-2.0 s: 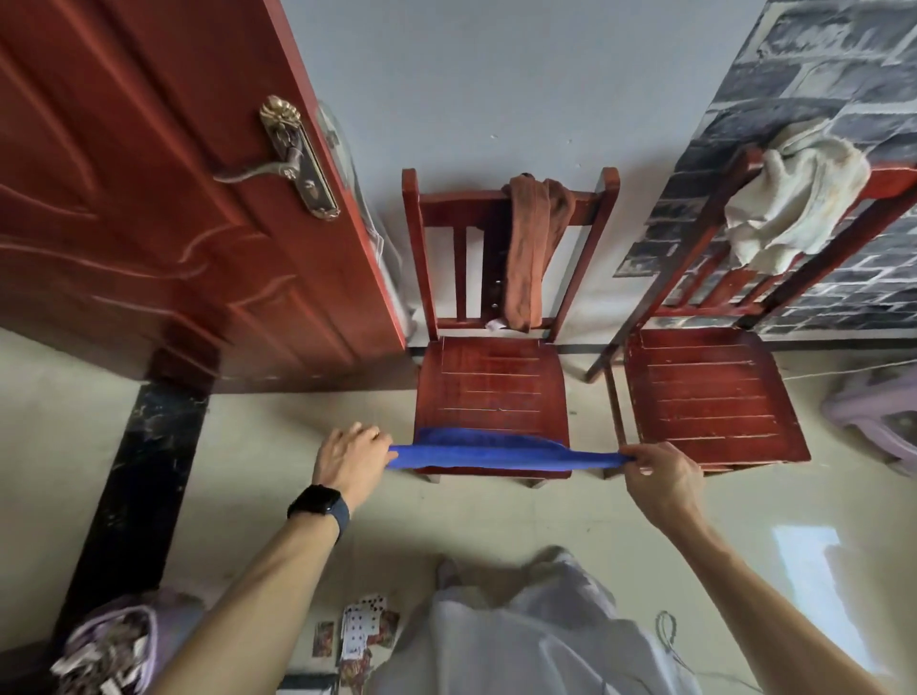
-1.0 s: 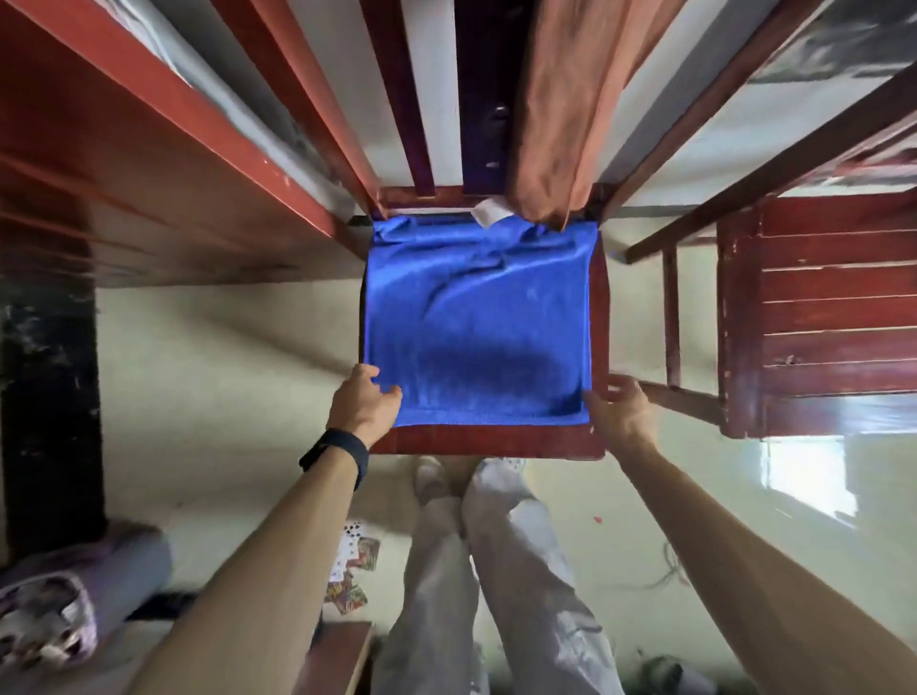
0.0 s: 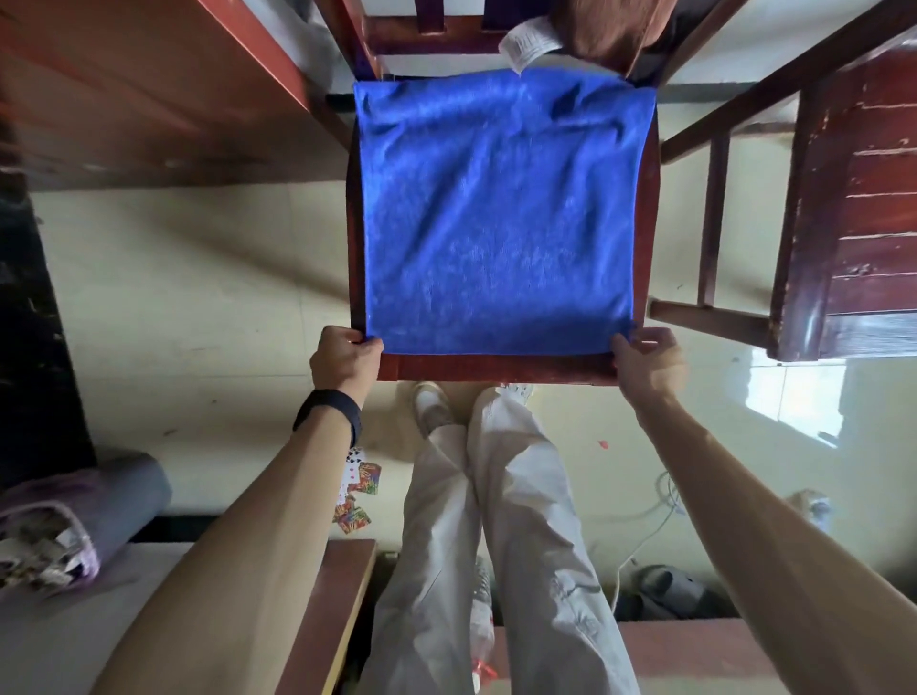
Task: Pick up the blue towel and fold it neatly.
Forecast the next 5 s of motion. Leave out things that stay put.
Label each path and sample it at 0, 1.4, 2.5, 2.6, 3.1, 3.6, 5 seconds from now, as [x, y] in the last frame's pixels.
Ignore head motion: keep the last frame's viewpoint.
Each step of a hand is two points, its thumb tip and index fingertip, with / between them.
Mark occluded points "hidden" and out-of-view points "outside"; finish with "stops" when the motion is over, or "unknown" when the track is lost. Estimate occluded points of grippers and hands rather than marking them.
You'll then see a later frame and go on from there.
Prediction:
blue towel: [502, 222] hidden hidden hidden hidden [537, 165] [490, 305]

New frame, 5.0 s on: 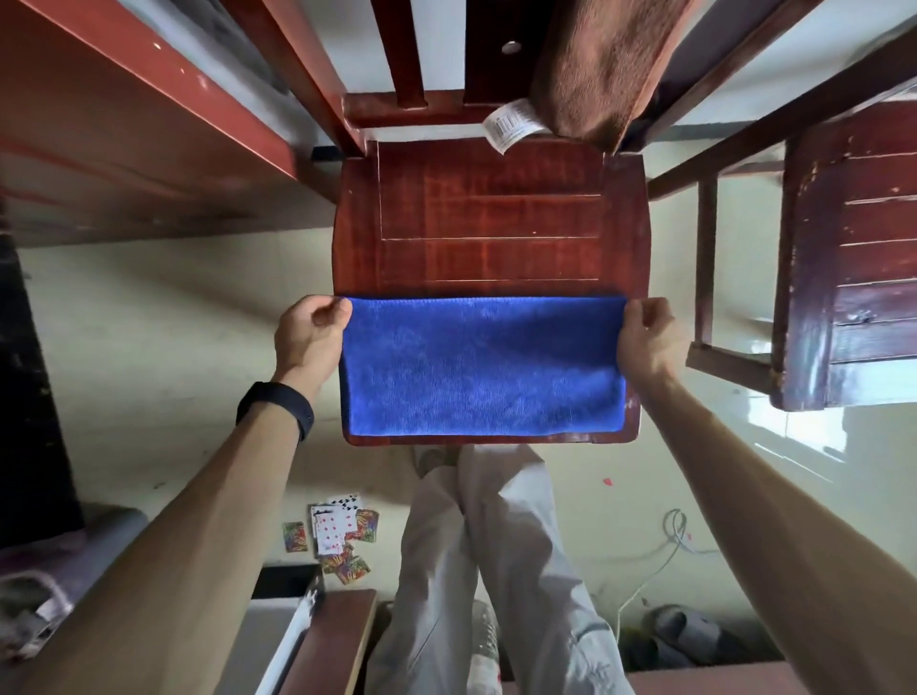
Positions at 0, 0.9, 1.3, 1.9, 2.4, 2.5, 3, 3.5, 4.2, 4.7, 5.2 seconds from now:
blue towel: [484, 365] [488, 358] [500, 308] [485, 302] [478, 412] [478, 429] [484, 363] [484, 346] [482, 341] [478, 334] [482, 342]
left hand: [347, 299]/[347, 306] [421, 347]/[396, 302] [460, 248]/[498, 185] [489, 434]/[477, 443] [418, 520]/[391, 520] [406, 527]/[389, 525] [421, 364]/[411, 381] [422, 282]/[416, 308] [416, 267]/[402, 295] [458, 353]/[459, 300] [426, 333]/[398, 302]
right hand: [641, 303]/[633, 313] [549, 352]/[569, 307] [521, 419]/[570, 379] [576, 406]/[582, 400] [549, 529]/[564, 526] [544, 550]/[561, 538] [562, 367]/[561, 386] [560, 289]/[560, 307] [555, 263]/[555, 299] [490, 344]/[498, 298] [546, 343]/[574, 323]

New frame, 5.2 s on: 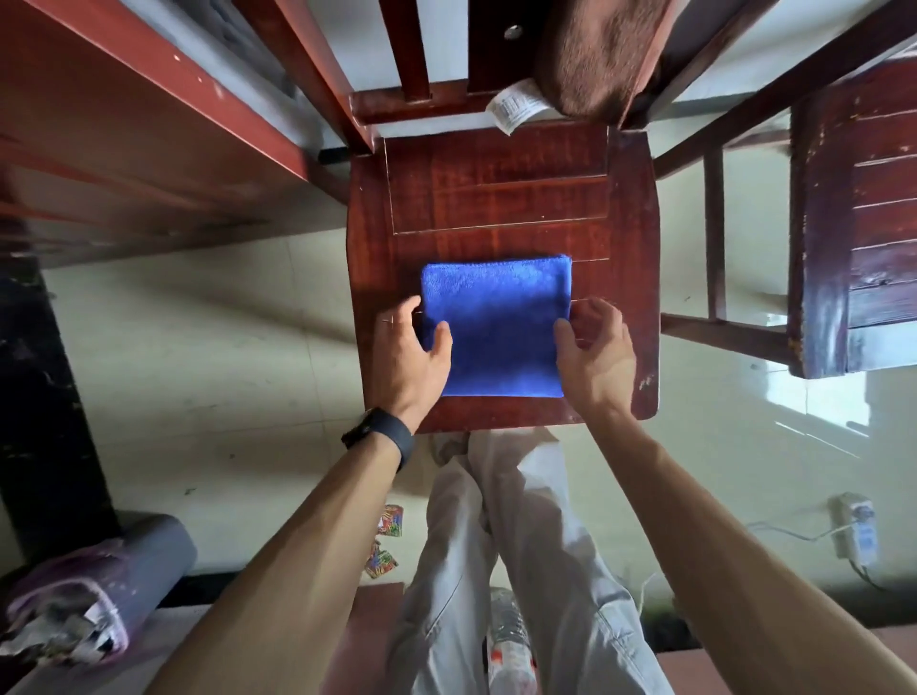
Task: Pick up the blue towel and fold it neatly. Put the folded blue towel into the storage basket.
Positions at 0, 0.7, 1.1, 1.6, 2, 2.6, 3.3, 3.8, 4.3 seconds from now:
blue towel: [497, 327] [510, 344] [633, 442] hidden hidden hidden hidden hidden outside
left hand: [443, 321]/[413, 293] [451, 337]/[452, 313] [524, 377]/[512, 301] unknown
right hand: [561, 323]/[587, 303] [566, 337]/[573, 312] [785, 421]/[789, 357] unknown

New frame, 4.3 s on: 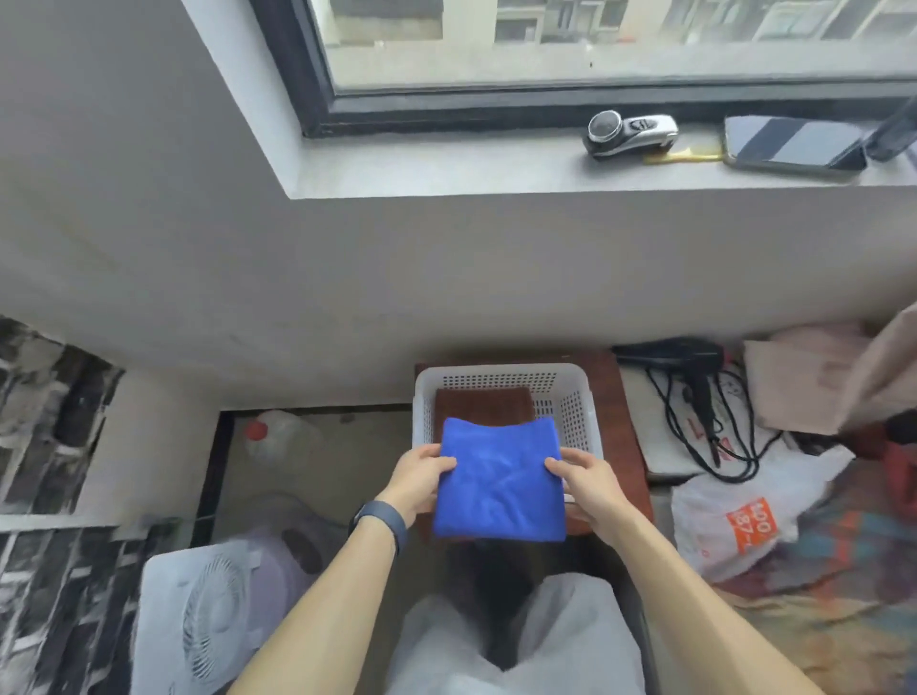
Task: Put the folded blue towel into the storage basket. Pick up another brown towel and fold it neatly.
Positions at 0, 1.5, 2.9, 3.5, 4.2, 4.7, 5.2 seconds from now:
blue towel: [500, 480] [487, 426] hidden hidden hidden hidden hidden
left hand: [454, 463]/[457, 453] [485, 430]/[478, 396] unknown
right hand: [548, 461]/[545, 453] [498, 424]/[507, 394] unknown

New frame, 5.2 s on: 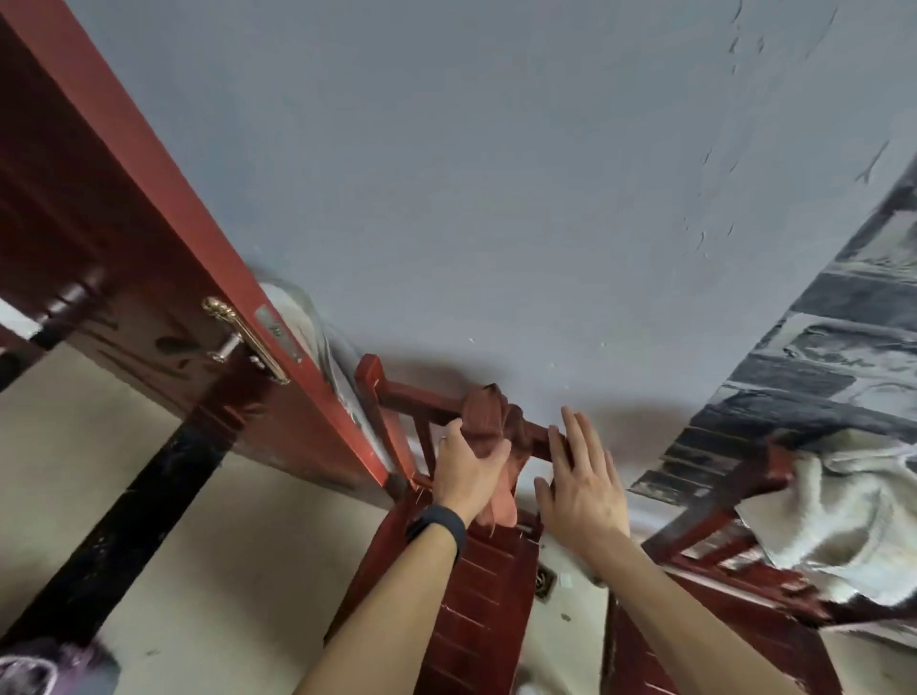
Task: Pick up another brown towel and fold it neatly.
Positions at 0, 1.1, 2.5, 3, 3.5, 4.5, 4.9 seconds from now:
brown towel with white tag: [494, 447] [302, 436] [391, 479] [412, 581] outside [444, 590] [452, 583]
left hand: [505, 438]/[464, 422] [165, 311]/[179, 302] [223, 361]/[232, 343] [278, 540]/[296, 507] [276, 613]/[285, 598] [382, 538]/[385, 519] [342, 628]/[337, 616]
right hand: [539, 483]/[558, 431] [263, 354]/[257, 360] [504, 524]/[551, 519] outside/[495, 656] outside [493, 592]/[516, 592] outside

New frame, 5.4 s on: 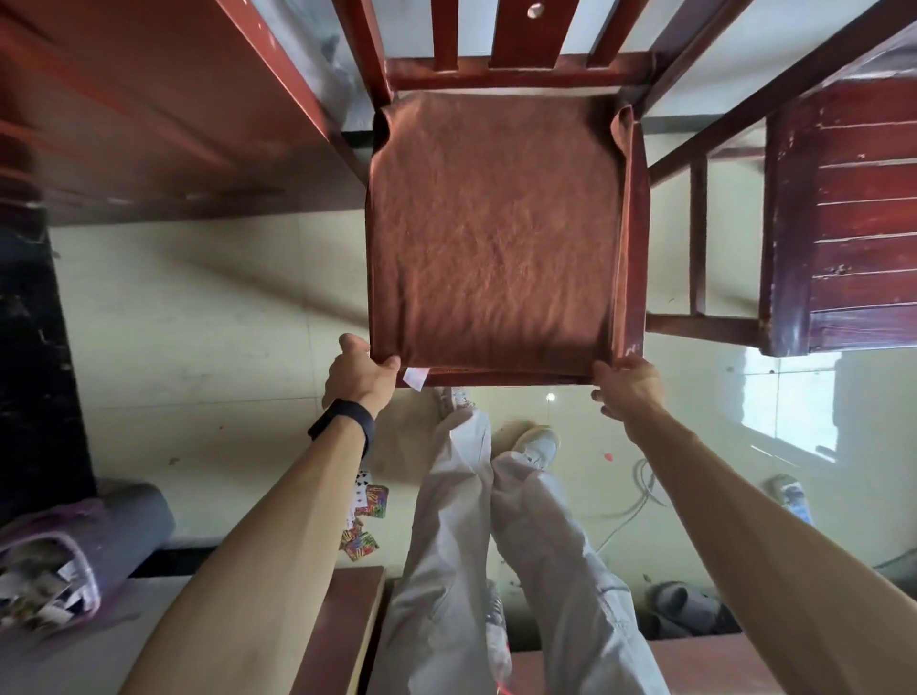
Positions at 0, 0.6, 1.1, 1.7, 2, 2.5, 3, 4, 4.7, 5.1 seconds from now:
brown towel with white tag: [499, 236] [499, 239] [514, 245] [508, 242] [509, 241] [507, 240] [518, 246] [711, 580] hidden hidden
left hand: [392, 356]/[367, 352] [377, 353]/[371, 351] [397, 351]/[392, 348] [395, 361]/[385, 366] [385, 359]/[382, 363] [393, 353]/[377, 363] [381, 360]/[379, 366] [261, 499]/[301, 480] unknown
right hand: [599, 367]/[603, 371] [595, 366]/[598, 365] [651, 330]/[653, 334] [612, 365]/[623, 368] [617, 367]/[628, 368] [613, 363]/[614, 365] [639, 356]/[640, 361] outside unknown

